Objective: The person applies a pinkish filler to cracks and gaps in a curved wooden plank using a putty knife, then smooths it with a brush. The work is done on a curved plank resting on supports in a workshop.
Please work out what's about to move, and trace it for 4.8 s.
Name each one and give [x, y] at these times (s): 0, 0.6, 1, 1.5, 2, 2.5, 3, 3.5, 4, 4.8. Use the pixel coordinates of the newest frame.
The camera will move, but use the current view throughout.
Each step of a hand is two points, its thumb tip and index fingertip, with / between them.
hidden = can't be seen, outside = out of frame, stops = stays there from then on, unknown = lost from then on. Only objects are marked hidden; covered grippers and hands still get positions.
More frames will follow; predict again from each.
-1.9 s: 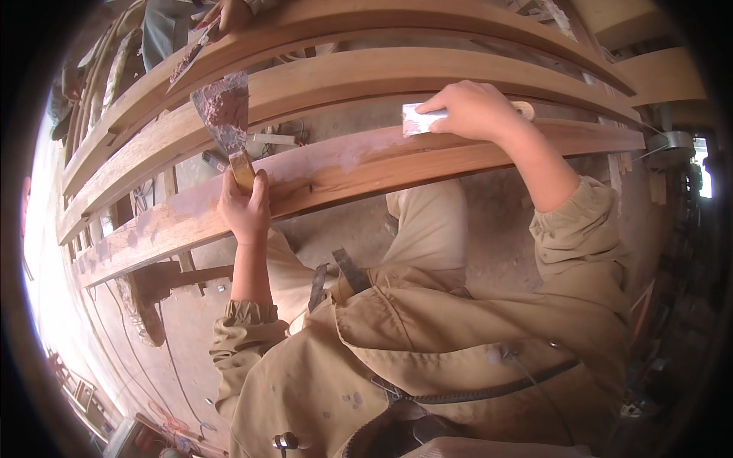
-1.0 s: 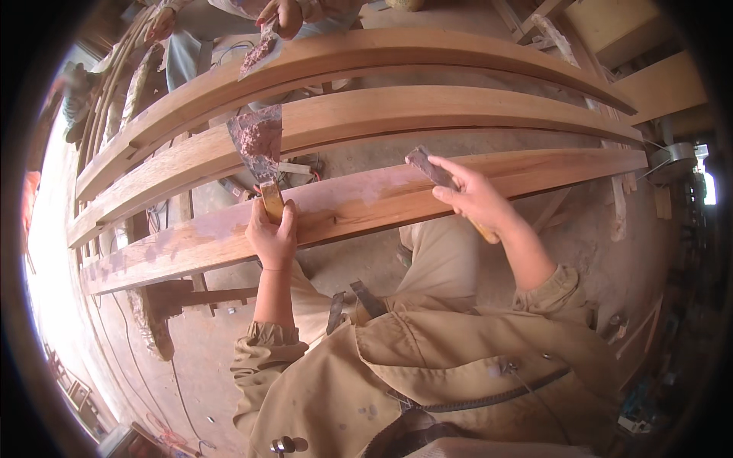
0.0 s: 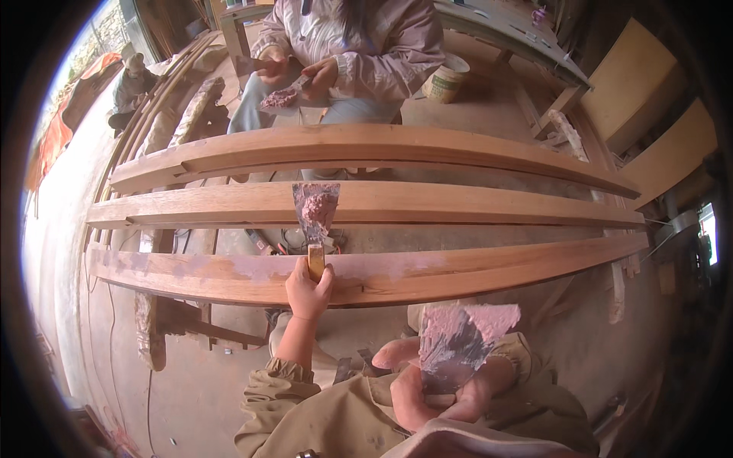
narrow putty knife with yellow handle: [454, 376] [485, 295] [494, 273] [497, 264] [506, 261] [495, 248] [495, 250] [497, 269] [515, 253] [497, 245]
right hand: outside/[353, 385] [488, 282]/[479, 260] [482, 259]/[493, 242] [478, 266]/[482, 237] [483, 258]/[480, 237] [476, 255]/[468, 246] [473, 258]/[464, 234] [479, 272]/[475, 247] [489, 262]/[483, 246] [474, 258]/[465, 244]

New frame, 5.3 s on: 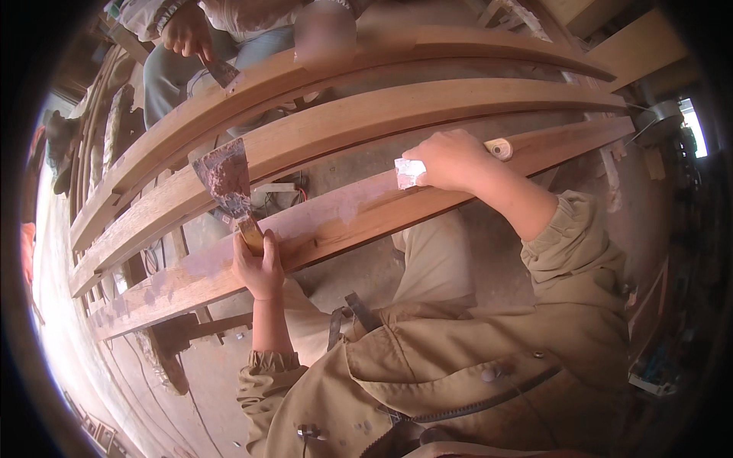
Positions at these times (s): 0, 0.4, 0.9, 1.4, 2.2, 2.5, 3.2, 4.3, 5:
wide putty knife loaded with pink filler: [234, 197] [235, 194] [246, 191] [249, 193] [251, 190] [249, 193] stops
narrow putty knife with yellow handle: [451, 161] [428, 222] [417, 248] [403, 257] [407, 248] [412, 244] [460, 188] [430, 166] [429, 169]
right hand: [429, 175]/[417, 158] [410, 220]/[402, 181] [404, 250]/[400, 213] [386, 251]/[390, 217] [398, 240]/[397, 228] [399, 238]/[398, 229] [452, 205]/[433, 184] [410, 187]/[396, 181] [417, 186]/[400, 181]

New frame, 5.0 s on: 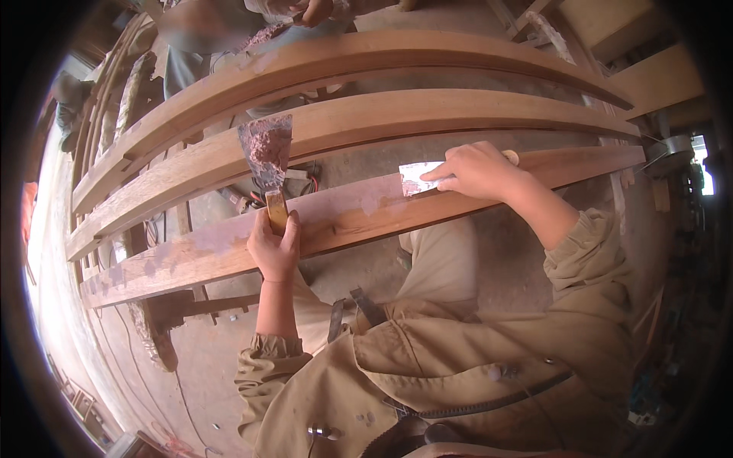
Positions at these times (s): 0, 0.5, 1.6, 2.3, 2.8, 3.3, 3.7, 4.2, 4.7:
narrow putty knife with yellow handle: [456, 171] [455, 163] [463, 152] [513, 173] [501, 167] [487, 162] [507, 190] [494, 208] [490, 213]
right hand: [443, 186]/[426, 179] [443, 180]/[428, 172] [445, 166]/[438, 172] [506, 177]/[495, 164] [485, 177]/[473, 167] [480, 165]/[479, 165] [495, 192]/[484, 179] [481, 199]/[479, 185] [476, 204]/[479, 197]

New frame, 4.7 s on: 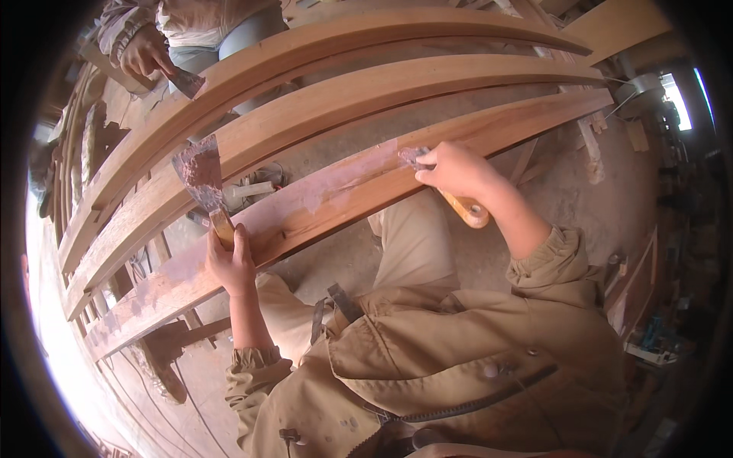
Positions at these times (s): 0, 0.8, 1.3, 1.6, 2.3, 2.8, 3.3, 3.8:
narrow putty knife with yellow handle: [442, 184] [460, 190] [467, 164] [462, 170] [450, 175] [466, 167] [472, 155] [456, 163]
right hand: [424, 178]/[428, 170] [445, 183]/[445, 163] [449, 164]/[444, 149] [443, 163]/[437, 147] [435, 165]/[435, 154] [443, 157]/[436, 143] [456, 148]/[453, 137] [440, 156]/[435, 144]

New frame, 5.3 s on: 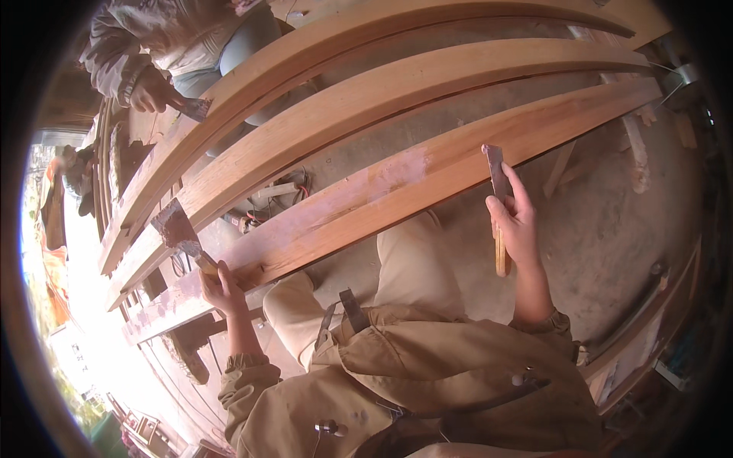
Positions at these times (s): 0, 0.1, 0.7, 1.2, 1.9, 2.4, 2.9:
narrow putty knife with yellow handle: [500, 207] [498, 209] [516, 176] [477, 193] [497, 182] [487, 196] [497, 200]
right hand: [488, 199]/[499, 166] [487, 204]/[497, 172] [502, 180]/[510, 141] [463, 185]/[470, 159] [473, 171]/[476, 151] [476, 189]/[480, 160] [483, 185]/[484, 163]

